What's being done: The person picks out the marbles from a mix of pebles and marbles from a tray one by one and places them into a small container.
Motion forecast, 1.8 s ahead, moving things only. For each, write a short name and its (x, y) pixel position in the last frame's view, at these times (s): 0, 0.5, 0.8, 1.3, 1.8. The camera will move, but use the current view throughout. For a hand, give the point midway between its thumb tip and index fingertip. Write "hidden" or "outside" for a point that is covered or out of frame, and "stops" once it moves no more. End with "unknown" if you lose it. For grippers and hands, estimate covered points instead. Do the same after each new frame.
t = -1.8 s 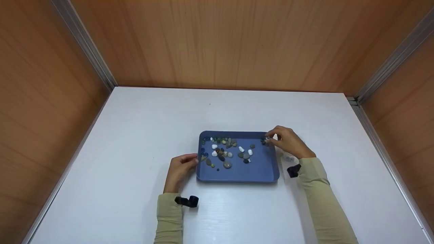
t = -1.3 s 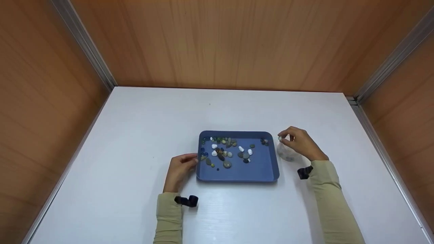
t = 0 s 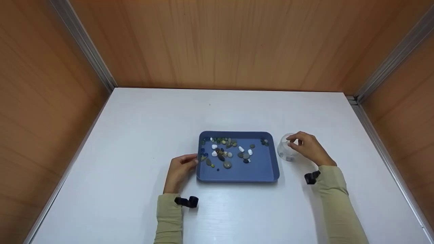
right hand: (286, 143) (285, 143) (284, 141) (275, 138) (260, 136)

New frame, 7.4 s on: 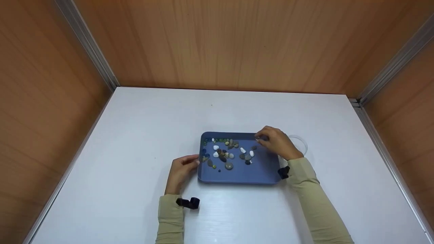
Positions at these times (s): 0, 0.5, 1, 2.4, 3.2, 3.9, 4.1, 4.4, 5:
green glass marble: (258, 138) (265, 138) (274, 138) (289, 141) hidden hidden hidden hidden hidden
right hand: (253, 140) (262, 140) (270, 140) (285, 143) (285, 142) (277, 140) (274, 139) (271, 138) (262, 138)

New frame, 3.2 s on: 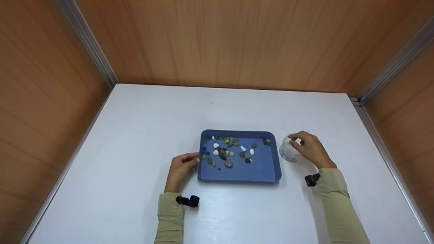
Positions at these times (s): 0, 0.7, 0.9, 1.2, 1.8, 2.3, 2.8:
right hand: (286, 140) (278, 138) (275, 138) (271, 137) (262, 136) (253, 135) (240, 135)

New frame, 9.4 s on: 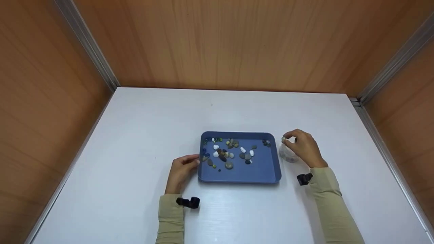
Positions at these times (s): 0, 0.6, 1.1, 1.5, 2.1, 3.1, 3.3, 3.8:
right hand: (280, 140) (284, 141) (285, 141) (286, 141) (283, 140) (266, 135) (262, 135) (250, 134)

